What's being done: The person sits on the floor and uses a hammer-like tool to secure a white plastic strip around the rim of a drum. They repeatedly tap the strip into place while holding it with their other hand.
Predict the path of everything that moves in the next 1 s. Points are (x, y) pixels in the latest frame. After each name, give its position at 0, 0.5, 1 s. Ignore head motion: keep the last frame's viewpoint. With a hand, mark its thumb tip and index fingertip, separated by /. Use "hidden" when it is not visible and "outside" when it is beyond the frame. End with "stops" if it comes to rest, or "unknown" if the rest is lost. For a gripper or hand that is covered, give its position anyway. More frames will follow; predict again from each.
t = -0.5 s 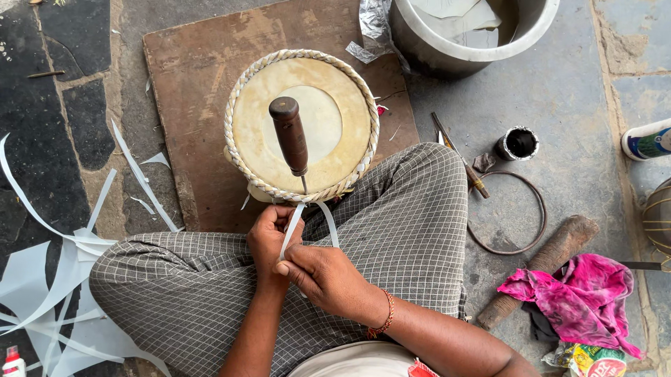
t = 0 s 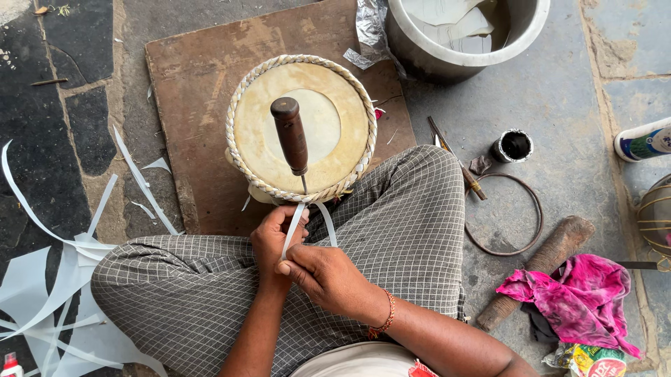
white plastic lacing strip: (296, 222) (328, 214) (333, 229)
left hand: (305, 212)/(302, 213) (305, 208)/(301, 206) (306, 201)/(295, 186)
right hand: (281, 271)/(300, 274) (299, 148)/(315, 112) (284, 138)/(295, 104)

